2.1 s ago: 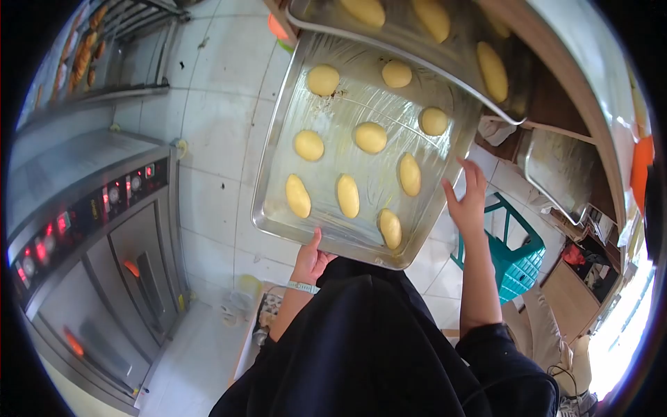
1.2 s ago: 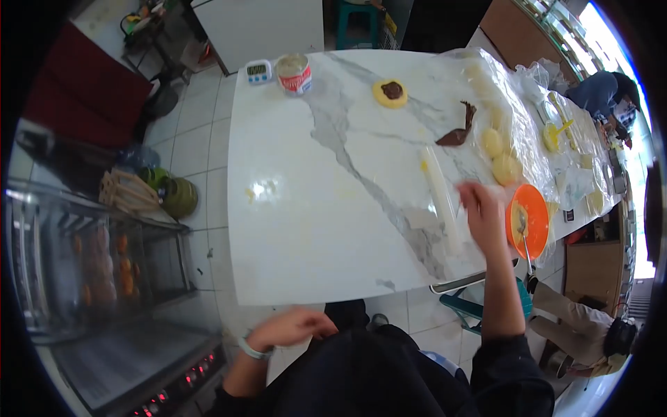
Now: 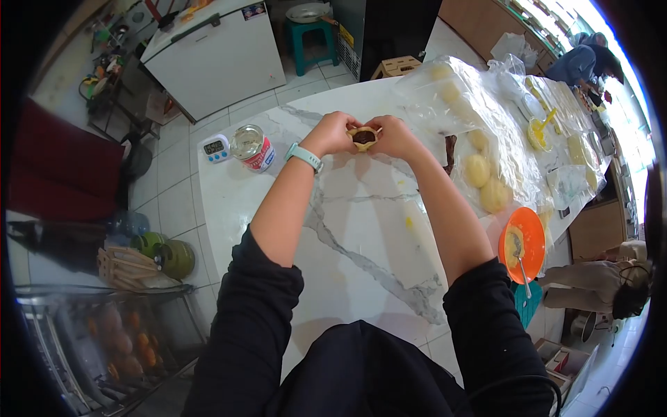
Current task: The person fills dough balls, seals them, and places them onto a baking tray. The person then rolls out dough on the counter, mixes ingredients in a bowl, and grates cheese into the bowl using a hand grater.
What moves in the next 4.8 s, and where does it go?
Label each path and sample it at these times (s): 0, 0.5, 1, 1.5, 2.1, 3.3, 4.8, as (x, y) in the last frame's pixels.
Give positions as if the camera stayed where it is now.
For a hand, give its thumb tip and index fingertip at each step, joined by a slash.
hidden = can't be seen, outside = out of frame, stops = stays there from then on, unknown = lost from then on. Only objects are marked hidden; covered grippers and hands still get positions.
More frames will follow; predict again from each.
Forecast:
chocolate-filled dough ball: (364, 138) (373, 327) (371, 335) (367, 332) (365, 337) (359, 337) (358, 379)
left hand: (356, 154)/(361, 129) (368, 326)/(363, 297) (371, 325)/(358, 295) (364, 320)/(360, 298) (363, 316)/(364, 302) (362, 313)/(362, 302) (349, 315)/(371, 313)
right hand: (368, 156)/(366, 129) (384, 316)/(370, 289) (384, 317)/(366, 296) (381, 316)/(368, 299) (375, 316)/(368, 310) (372, 314)/(367, 307) (374, 352)/(362, 344)

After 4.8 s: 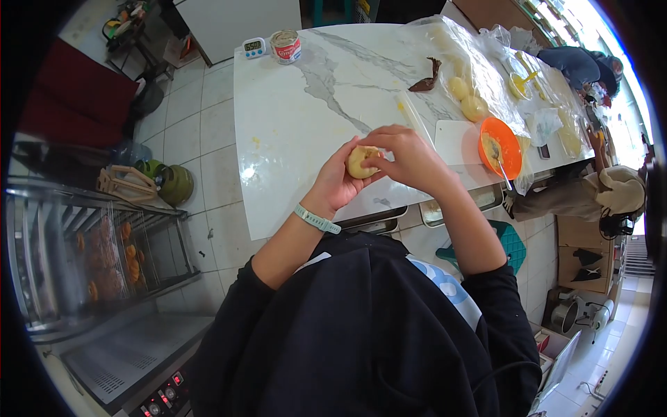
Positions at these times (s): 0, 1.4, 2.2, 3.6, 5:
chocolate-filled dough ball: (363, 162) (353, 158) (346, 155) (436, 234) (288, 197)
left hand: (354, 135)/(371, 141) (345, 131)/(358, 134) (333, 126)/(350, 124) (426, 209)/(434, 204) (273, 174)/(298, 170)
right hand: (376, 152)/(365, 142) (361, 150)/(356, 140) (359, 144)/(349, 132) (454, 229)/(447, 222) (301, 192)/(288, 184)

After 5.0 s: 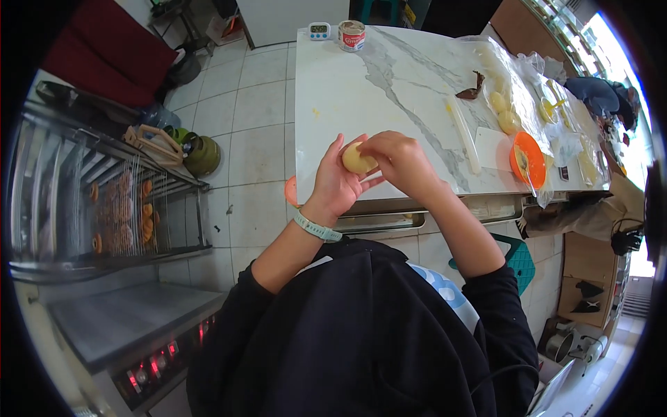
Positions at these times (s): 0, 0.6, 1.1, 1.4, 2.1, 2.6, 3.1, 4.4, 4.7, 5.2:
chocolate-filled dough ball: (359, 158) (343, 155) (344, 155) (347, 151) (342, 156) (337, 154) (346, 161) (345, 147) (346, 147) (348, 154)
left hand: (349, 134)/(370, 137) (336, 124)/(355, 129) (342, 128)/(358, 132) (341, 124)/(361, 129) (332, 127)/(347, 127) (327, 125)/(352, 131) (338, 137)/(361, 135) (333, 125)/(352, 126) (337, 124)/(359, 127) (343, 129)/(353, 126)
right hand: (372, 155)/(362, 146) (357, 149)/(347, 142) (360, 151)/(346, 141) (363, 149)/(348, 135) (352, 152)/(343, 143) (358, 139)/(357, 118) (355, 134)/(355, 121) (364, 153)/(356, 140) (363, 147)/(357, 140) (355, 149)/(351, 142)

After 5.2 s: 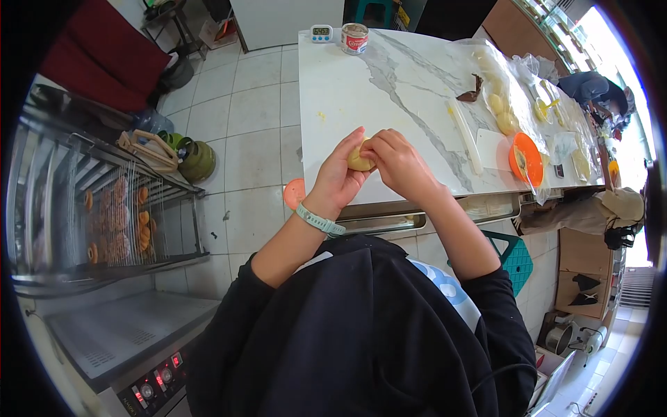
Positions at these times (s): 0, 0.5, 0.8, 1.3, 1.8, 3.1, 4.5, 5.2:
chocolate-filled dough ball: (362, 157) (368, 160) (357, 151) (359, 155) (349, 150) (354, 161) (354, 161) (356, 173)
left hand: (356, 132)/(365, 130) (370, 140)/(382, 136) (349, 128)/(361, 129) (346, 131)/(370, 134) (331, 129)/(349, 125) (346, 133)/(367, 136) (349, 136)/(363, 132) (343, 135)/(375, 153)
right hand: (370, 153)/(366, 145) (382, 135)/(374, 126) (372, 154)/(378, 147) (378, 154)/(368, 146) (362, 146)/(356, 139) (361, 158)/(364, 152) (369, 157)/(368, 152) (372, 165)/(364, 157)

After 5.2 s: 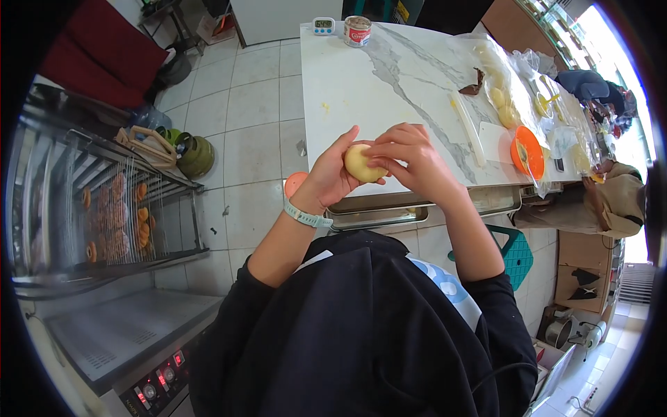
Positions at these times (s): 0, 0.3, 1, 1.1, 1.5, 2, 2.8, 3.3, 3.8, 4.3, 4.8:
chocolate-filled dough ball: (365, 163) (367, 165) (363, 150) (361, 149) (362, 156) (356, 146) (362, 142) (364, 149) (360, 142) (366, 144) (382, 150)
left hand: (351, 125)/(383, 143) (360, 129)/(386, 148) (357, 122)/(368, 120) (354, 120)/(364, 120) (356, 127)/(368, 128) (360, 125)/(369, 121) (360, 118)/(374, 118) (348, 112)/(377, 125) (356, 120)/(369, 118) (352, 117)/(373, 116) (350, 131)/(370, 137)
right hand: (381, 155)/(374, 146) (380, 162)/(376, 156) (376, 143)/(370, 133) (374, 141)/(371, 134) (370, 149)/(364, 137) (378, 134)/(379, 113) (372, 128)/(379, 97) (370, 139)/(371, 133) (379, 137)/(379, 130) (379, 145)/(377, 122) (389, 140)/(383, 127)

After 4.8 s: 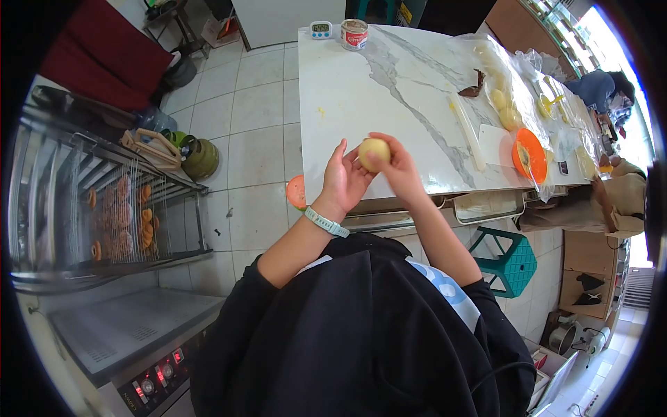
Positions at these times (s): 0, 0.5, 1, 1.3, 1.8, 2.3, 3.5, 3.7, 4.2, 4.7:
metal baking tray with round and oval buns: (381, 221) (381, 221) (381, 221) (381, 221) (381, 221) (381, 228) (377, 258) (377, 257) (377, 260) (392, 239)
chocolate-filled dough ball: (374, 154) (366, 159) (405, 157) (421, 170) (461, 262) (440, 275) (354, 214) (350, 214) (350, 214) hidden
left hand: (342, 136)/(364, 141) (338, 138)/(369, 140) (352, 122)/(379, 150) (366, 175)/(387, 180) (367, 238)/(362, 246) (358, 232)/(357, 227) (381, 349)/(380, 348) (379, 350)/(379, 348) (374, 343)/(375, 342) (371, 279)/(369, 275)
right hand: (380, 145)/(375, 132) (368, 156)/(376, 126) (412, 153)/(393, 140) (442, 166)/(411, 145) (475, 267)/(456, 247) (446, 278)/(433, 263) (355, 224)/(349, 211) (352, 226)/(345, 212) (370, 237)/(366, 220) (443, 280)/(446, 281)

